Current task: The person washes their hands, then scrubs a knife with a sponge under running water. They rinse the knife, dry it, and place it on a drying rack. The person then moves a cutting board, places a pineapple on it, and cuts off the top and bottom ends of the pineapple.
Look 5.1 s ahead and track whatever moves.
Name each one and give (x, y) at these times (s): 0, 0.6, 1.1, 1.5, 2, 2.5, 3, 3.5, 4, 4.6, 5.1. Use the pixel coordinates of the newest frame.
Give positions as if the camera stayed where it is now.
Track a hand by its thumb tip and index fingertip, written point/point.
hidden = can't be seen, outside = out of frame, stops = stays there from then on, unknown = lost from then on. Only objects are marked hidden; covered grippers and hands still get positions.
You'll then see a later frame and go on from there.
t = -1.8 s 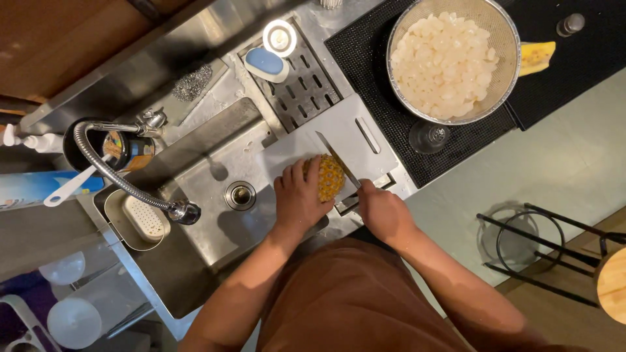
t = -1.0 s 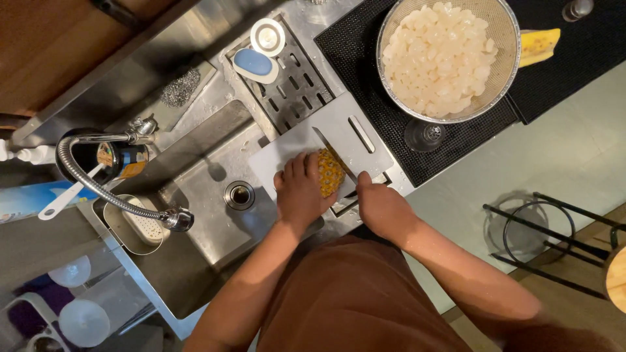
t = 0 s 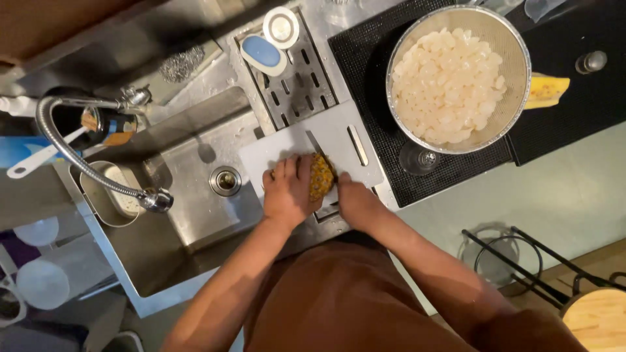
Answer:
kitchen knife: (325, 159) (322, 158) (328, 160) (348, 163) (353, 167) (358, 167) (360, 170) (339, 168) (339, 167) (339, 169) (333, 162)
left hand: (315, 197)/(303, 152) (318, 199)/(306, 153) (323, 194)/(305, 154) (318, 204)/(295, 160) (326, 202)/(317, 154) (326, 172)/(281, 133) (332, 196)/(306, 142) (335, 198)/(310, 152) (338, 200)/(317, 147) (331, 199)/(314, 148) (330, 200)/(315, 150)
right hand: (344, 192)/(344, 183) (342, 188)/(343, 182) (344, 190)/(349, 185) (360, 191)/(369, 191) (362, 199)/(371, 198) (366, 198)/(374, 198) (366, 201)/(373, 201) (355, 207)/(361, 206) (361, 212)/(363, 206) (360, 208)/(361, 197) (353, 201)/(354, 193)

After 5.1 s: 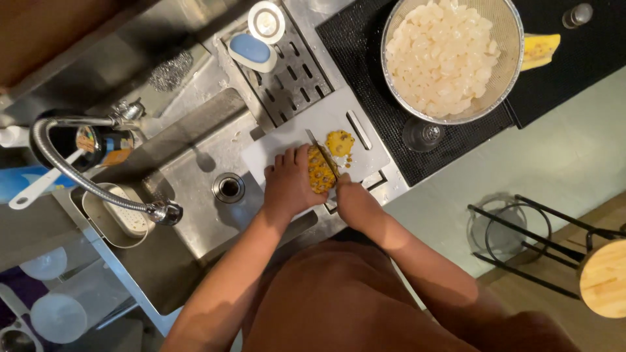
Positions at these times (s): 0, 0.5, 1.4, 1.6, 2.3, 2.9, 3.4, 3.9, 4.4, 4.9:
pineapple: (313, 170) (314, 178) outside outside outside outside (181, 332) (275, 231) (275, 209) (235, 243)
kitchen knife: (326, 158) (325, 160) (347, 190) (319, 202) (318, 214) (257, 256) (283, 231) (299, 217) (305, 217) (224, 275)
small pineapple end slice: (339, 143) (339, 143) (339, 143) (310, 153) (135, 241) stops
wide pineapple end slice: hidden (337, 155) (337, 155) (317, 168) (152, 246) stops
left hand: (325, 197)/(306, 147) (324, 199)/(307, 150) (207, 340)/(152, 284) outside/(106, 324) outside/(120, 309) outside/(126, 323) (161, 302)/(207, 264) (248, 200)/(286, 200) (249, 192)/(292, 195) (182, 266)/(187, 268)
right hand: (348, 196)/(348, 188) (342, 193)/(347, 188) (349, 219)/(359, 215) (319, 232)/(328, 229) (319, 243)/(328, 240) (266, 274)/(267, 265) (298, 268)/(307, 250) (318, 250)/(322, 233) (330, 253)/(331, 235) (243, 289)/(239, 270)

